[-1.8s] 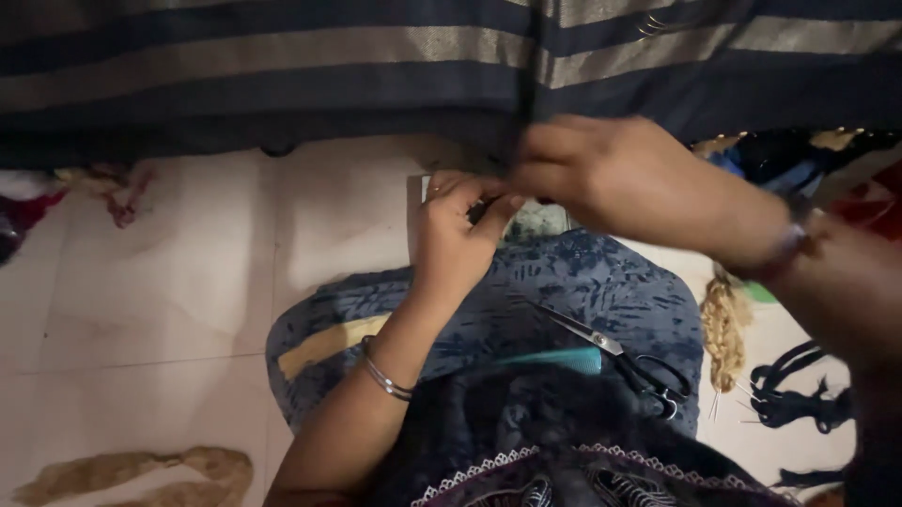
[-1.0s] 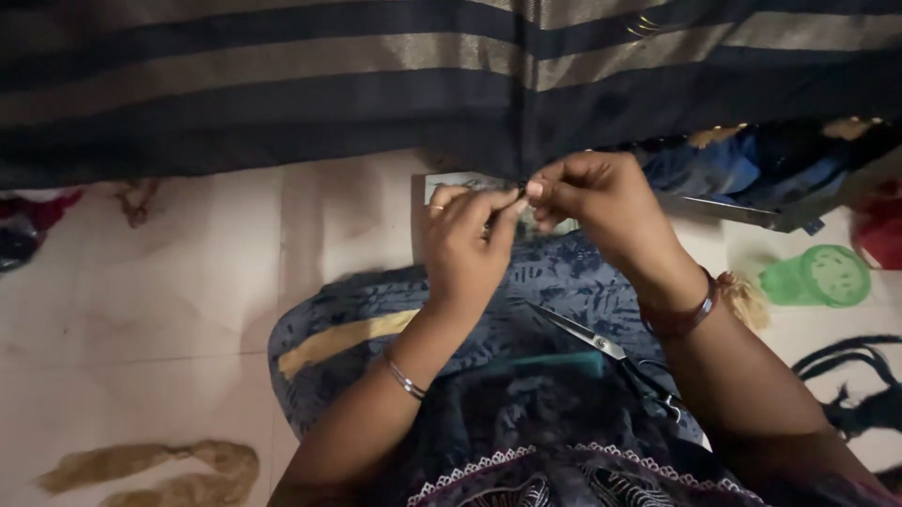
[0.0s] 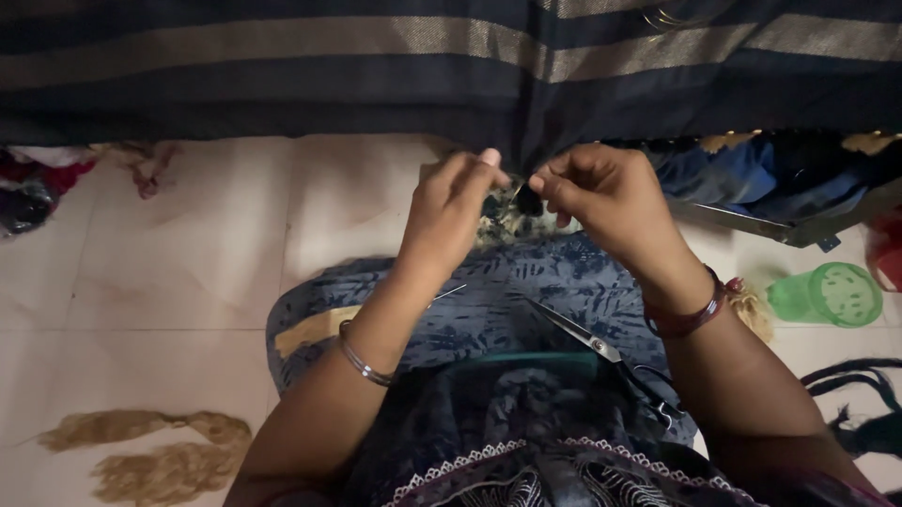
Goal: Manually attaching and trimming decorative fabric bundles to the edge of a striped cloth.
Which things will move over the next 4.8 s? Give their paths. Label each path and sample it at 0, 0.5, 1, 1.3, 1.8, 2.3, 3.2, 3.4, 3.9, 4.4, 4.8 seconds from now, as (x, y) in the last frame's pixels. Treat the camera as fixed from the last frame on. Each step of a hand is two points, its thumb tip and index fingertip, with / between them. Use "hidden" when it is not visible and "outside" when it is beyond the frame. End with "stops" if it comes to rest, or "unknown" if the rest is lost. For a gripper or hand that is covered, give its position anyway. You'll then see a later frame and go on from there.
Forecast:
dark thread bundle with needle: (528, 201) (518, 198) (528, 181) hidden hidden hidden (543, 190) (535, 186) (529, 214) stops
short gold tie thread: (517, 187) (518, 178) (536, 189) hidden hidden hidden (523, 194) (523, 194) (543, 187) (535, 197) (556, 188)
left hand: (490, 155)/(504, 187) (504, 177)/(498, 176) (526, 198)/(521, 197) (530, 203)/(525, 195) (512, 190)/(510, 187) (528, 197)/(522, 198) (519, 205)/(516, 202) (524, 211)/(518, 206) (511, 191)/(539, 165) (517, 182)/(503, 189) (548, 202)/(544, 187)
right hand: (539, 184)/(537, 185) (535, 184)/(536, 183) (565, 201)/(556, 184) (564, 189)/(542, 173) (541, 191)/(524, 170) (551, 195)/(554, 188) (555, 167)/(557, 164) (556, 160)/(567, 149) (556, 214)/(552, 204) (587, 204)/(556, 196) (562, 215)/(561, 200)

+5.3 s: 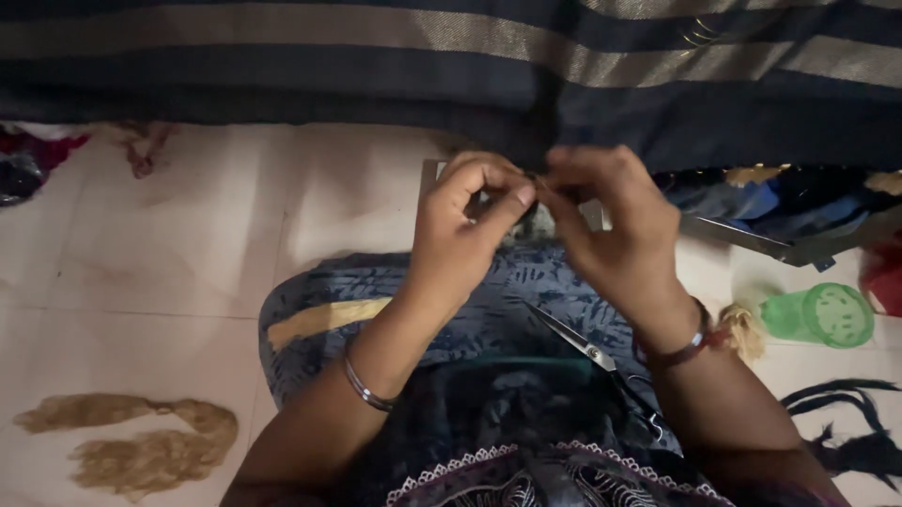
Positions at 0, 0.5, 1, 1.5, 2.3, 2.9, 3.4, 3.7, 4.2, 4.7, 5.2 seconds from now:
black-handled scissors: (603, 361) (603, 361) (603, 361) (603, 361) (603, 361) (603, 361) (586, 346) (643, 387) (592, 274) (591, 247) (644, 250)
dark thread bundle with needle: (536, 217) (536, 217) (536, 217) (536, 217) (536, 217) (526, 198) (508, 188) (490, 174) (486, 154) (483, 151) hidden
short gold tie thread: (537, 182) (549, 191) (561, 200) (562, 208) (546, 195) (535, 207) (512, 180) (487, 159) (473, 149) (471, 148) hidden
left hand: (530, 195)/(526, 195) (533, 198)/(524, 189) (548, 207)/(540, 201) (546, 213)/(543, 207) (514, 196)/(512, 195) (521, 221)/(516, 218) (501, 202)/(495, 201) (474, 178)/(471, 176) (457, 164)/(451, 168) (452, 167)/(444, 170) (494, 129)/(489, 129)
right hand: (547, 192)/(567, 147) (554, 193)/(550, 183) (596, 202)/(612, 208) (580, 211)/(593, 209) (577, 192)/(590, 194) (549, 233)/(555, 231) (614, 386)/(604, 353) (671, 432)/(663, 404) (638, 348)/(640, 343) (621, 323)/(635, 315) (675, 322)/(685, 307)

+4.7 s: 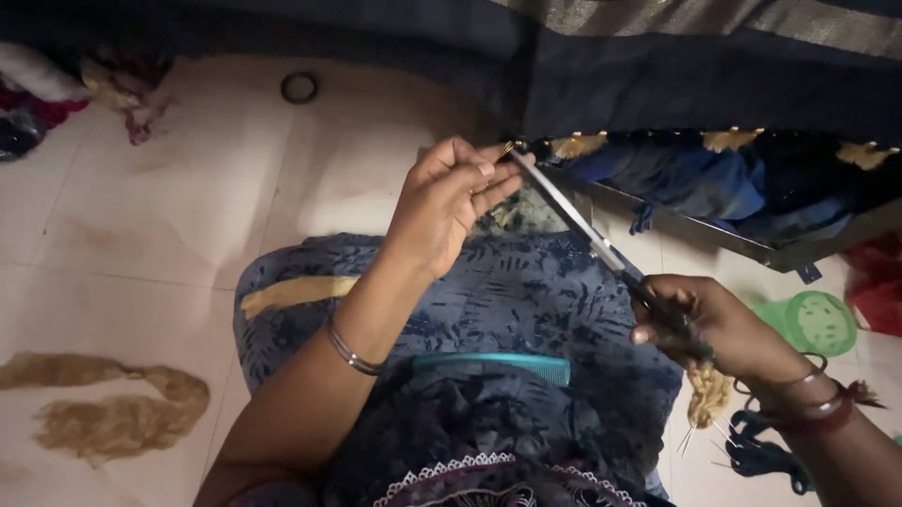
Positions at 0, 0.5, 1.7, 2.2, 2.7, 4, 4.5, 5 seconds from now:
black-handled scissors: (612, 261) (663, 268) (595, 191) (611, 404) (568, 382) stops
dark thread bundle with needle: (519, 152) hidden (518, 154) (500, 213) (521, 220) hidden hidden (565, 326)
left hand: (483, 165)/(476, 167) (528, 129)/(519, 129) (521, 162)/(531, 164) (495, 183)/(509, 187) (513, 185)/(505, 171) unknown
right hand: (635, 340)/(649, 333) (688, 344)/(698, 329) (623, 257)/(650, 230) (655, 436)/(631, 404) (543, 263)/(539, 257) unknown

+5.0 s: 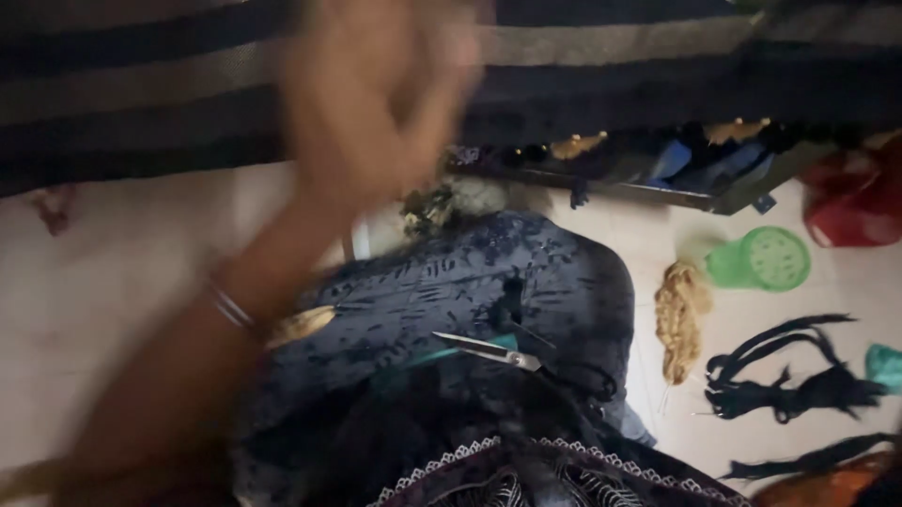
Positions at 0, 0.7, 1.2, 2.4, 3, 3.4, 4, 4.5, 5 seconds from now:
black-handled scissors: (524, 362) (528, 388) (566, 426) (596, 338) (588, 400) stops
navy and gold striped cloth: (521, 63) (521, 63) (521, 63) (521, 63) (521, 63) (521, 63) (521, 63) (521, 63) (396, 136)
dark thread bundle with needle: (513, 300) (513, 300) (513, 300) (513, 300) (513, 300) (542, 329) (495, 346) (513, 325) (504, 261)
left hand: (489, 133)/(484, 127) (460, 119)/(499, 128) (515, 136)/(534, 122) (304, 218)/(317, 203) (187, 350)/(204, 339) (389, 303)/(389, 296) (500, 358)/(493, 345) (465, 181)/(467, 174) (481, 244)/(490, 247)
right hand: (863, 172)/(870, 162) (588, 392)/(591, 374) (623, 466)/(613, 429) (605, 386)/(618, 362) (544, 349)/(546, 343) (576, 357)/(568, 351) (518, 338)/(519, 324) (525, 286)/(524, 273) (513, 240)/(506, 244)

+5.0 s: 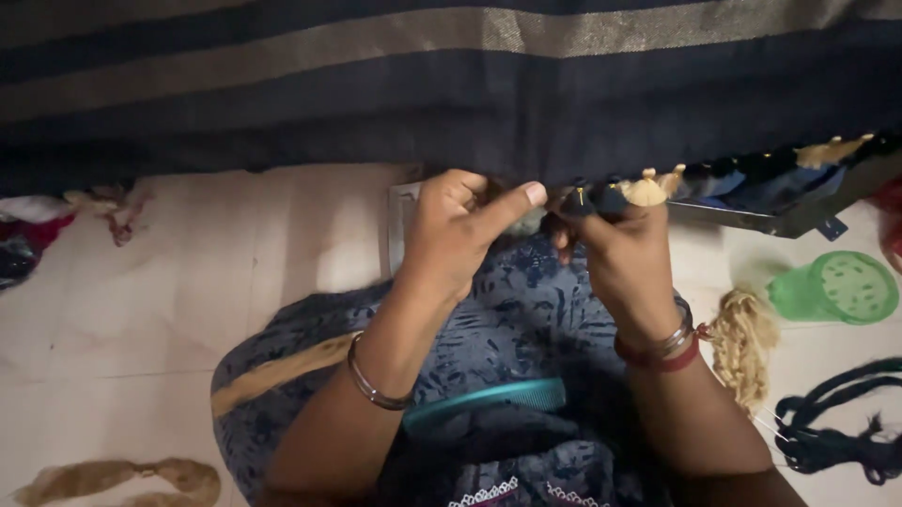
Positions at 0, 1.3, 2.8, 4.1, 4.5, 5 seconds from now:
navy and gold striped cloth: (465, 85) (468, 88) (452, 87) (446, 69) (474, 68) (483, 81)
dark thread bundle with needle: (552, 223) (525, 218) (564, 162) (576, 225) (563, 233) (575, 242)
left hand: (536, 192)/(543, 198) (535, 170)/(549, 194) (550, 169)/(560, 199) (564, 210)/(564, 225) (569, 229)/(561, 223) (569, 220)/(576, 235)
right hand: (563, 199)/(556, 203) (628, 194)/(644, 189) (652, 128)/(669, 129) (574, 226)/(567, 241) (581, 202)/(581, 177) (574, 241)/(561, 239)

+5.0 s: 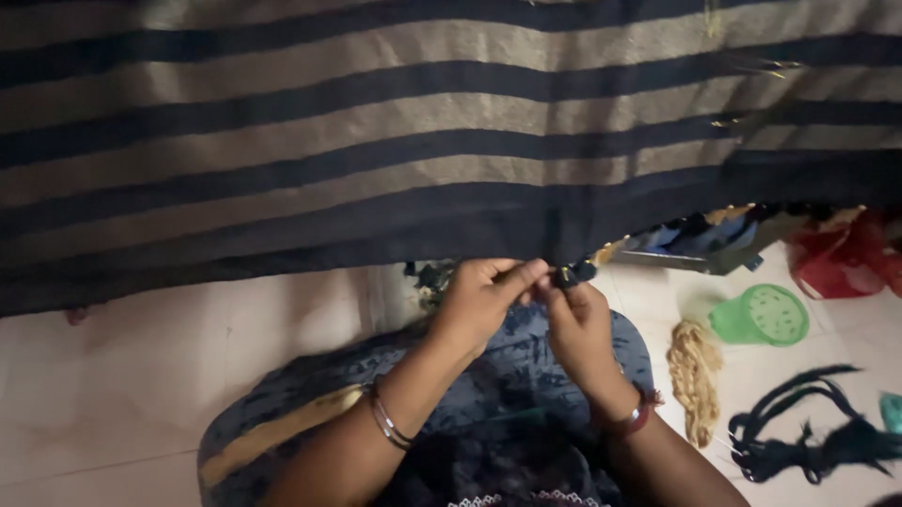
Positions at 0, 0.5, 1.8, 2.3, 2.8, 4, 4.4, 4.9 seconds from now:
navy and gold striped cloth: (451, 141) (460, 137) (432, 148) (423, 157) stops
dark thread bundle with needle: (547, 286) (525, 273) (515, 284) (516, 263) (522, 266) (526, 267) (530, 273) (525, 247)
short gold tie thread: hidden hidden hidden (568, 305) hidden (597, 280) (542, 264) (508, 234)
left hand: (539, 265)/(547, 278) (522, 262)/(527, 264) (515, 254)/(525, 257) (510, 243)/(525, 254) (525, 252)/(525, 264) (529, 254)/(528, 262) (533, 267)/(528, 273) (518, 252)/(520, 242)
right hand: (546, 284)/(533, 282) (831, 108)/(832, 104) (538, 312)/(523, 271) (578, 332)/(563, 285) (598, 277)/(582, 257) (596, 272)/(580, 256) (562, 261)/(550, 247) (508, 218)/(499, 214)

